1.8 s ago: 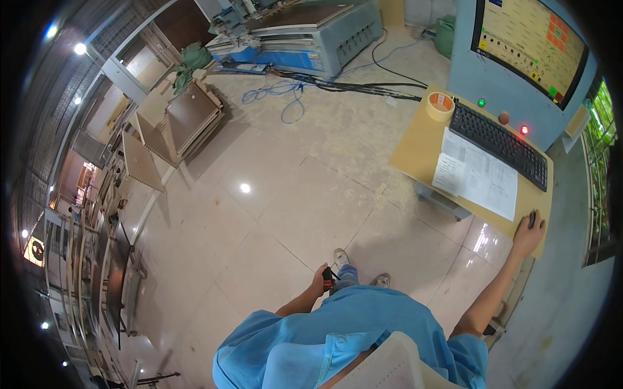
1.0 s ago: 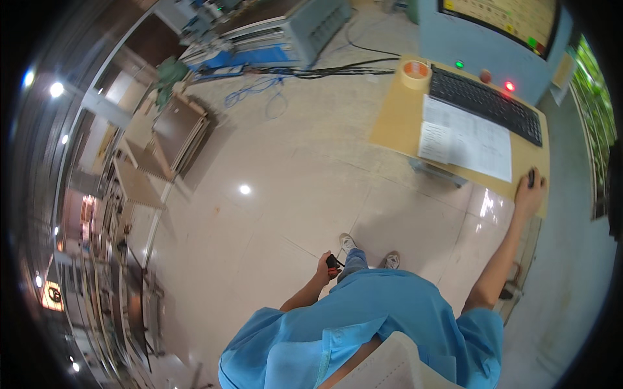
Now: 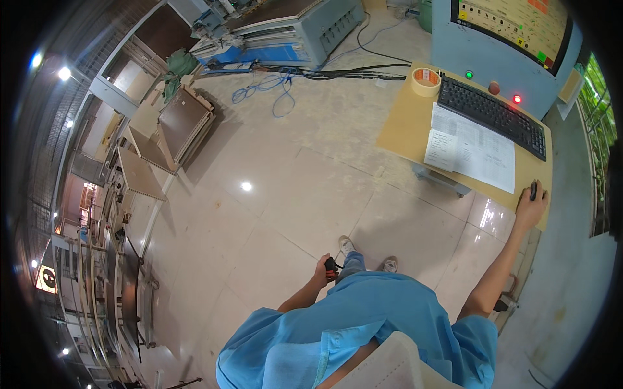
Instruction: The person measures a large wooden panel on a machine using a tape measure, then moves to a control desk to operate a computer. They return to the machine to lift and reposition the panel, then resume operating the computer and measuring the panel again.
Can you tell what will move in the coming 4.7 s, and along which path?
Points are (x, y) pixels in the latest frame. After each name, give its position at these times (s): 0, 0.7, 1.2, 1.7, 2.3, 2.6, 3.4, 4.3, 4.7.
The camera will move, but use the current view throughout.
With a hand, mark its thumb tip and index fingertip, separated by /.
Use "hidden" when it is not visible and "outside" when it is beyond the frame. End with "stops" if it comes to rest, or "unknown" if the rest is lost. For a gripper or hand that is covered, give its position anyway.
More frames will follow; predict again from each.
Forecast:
black and orange tape measure: (331, 268) (332, 269) (329, 269) (326, 265) (312, 190) (298, 141) (237, 104) (239, 32) (253, 31)
left hand: (328, 253)/(333, 262) (328, 254)/(333, 262) (326, 252)/(331, 262) (322, 248)/(327, 257) (316, 186)/(316, 180) (302, 149)/(298, 130) (235, 98)/(240, 99) (241, 36)/(242, 36) (254, 27)/(255, 27)
right hand: (530, 189)/(539, 180) (530, 188)/(540, 180) (527, 191)/(537, 182) (527, 193)/(536, 183) (415, 138)/(419, 132) (298, 133)/(306, 134) (238, 101)/(242, 102) (313, 21)/(316, 24) (331, 31)/(334, 33)

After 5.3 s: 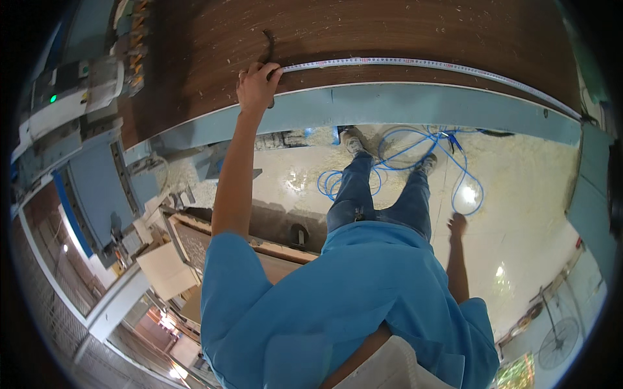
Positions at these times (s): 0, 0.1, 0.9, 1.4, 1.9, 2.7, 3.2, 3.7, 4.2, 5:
left hand: (281, 72)/(276, 68) (283, 73)/(279, 69) (289, 76)/(285, 72) stops
right hand: (455, 213)/(455, 212) (429, 204)/(430, 201) (435, 190)/(435, 189) (444, 175)/(441, 174) (430, 178)/(428, 177) (432, 176)/(431, 175) (432, 176)/(431, 175) (433, 176)/(432, 175) (429, 179)/(429, 178) (434, 187)/(433, 186)

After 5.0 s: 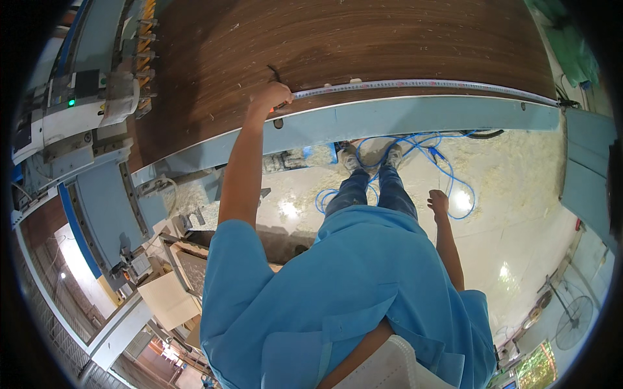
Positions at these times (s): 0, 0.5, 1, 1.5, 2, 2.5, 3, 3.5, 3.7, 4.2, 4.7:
black and orange tape measure: (278, 103) (279, 102) (270, 103) (274, 104) (279, 101) (278, 102) (279, 103) (279, 102) (278, 102) (278, 102) (292, 141)
left hand: (287, 100)/(288, 100) (285, 102)/(285, 101) (280, 98)/(280, 100) (284, 99)/(279, 101) (286, 100)/(286, 99) (286, 99)/(286, 99) (287, 100)/(287, 100) (287, 100)/(288, 99) (285, 101)/(287, 100) (286, 98)/(284, 101) (314, 130)/(312, 133)
right hand: (430, 191)/(429, 190) (429, 187)/(427, 187) (427, 188)/(425, 189) (433, 188)/(431, 188) (433, 186)/(431, 186) (431, 185)/(429, 184) (431, 185)/(430, 184) (431, 185)/(429, 185) (431, 185)/(429, 185) (429, 184)/(428, 184) (442, 153)/(435, 148)

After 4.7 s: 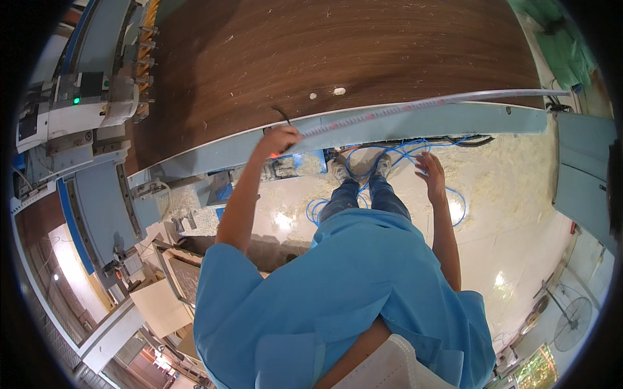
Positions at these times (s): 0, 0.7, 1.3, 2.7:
black and orange tape measure: (280, 148) (419, 202) (485, 108) (457, 80)
left hand: (302, 138)/(299, 141) (313, 115)/(319, 114) (301, 148)/(293, 141) (341, 113)/(339, 117)
right hand: (426, 159)/(420, 155) (404, 180)/(407, 193) (457, 100)/(467, 110) (429, 65)/(442, 72)

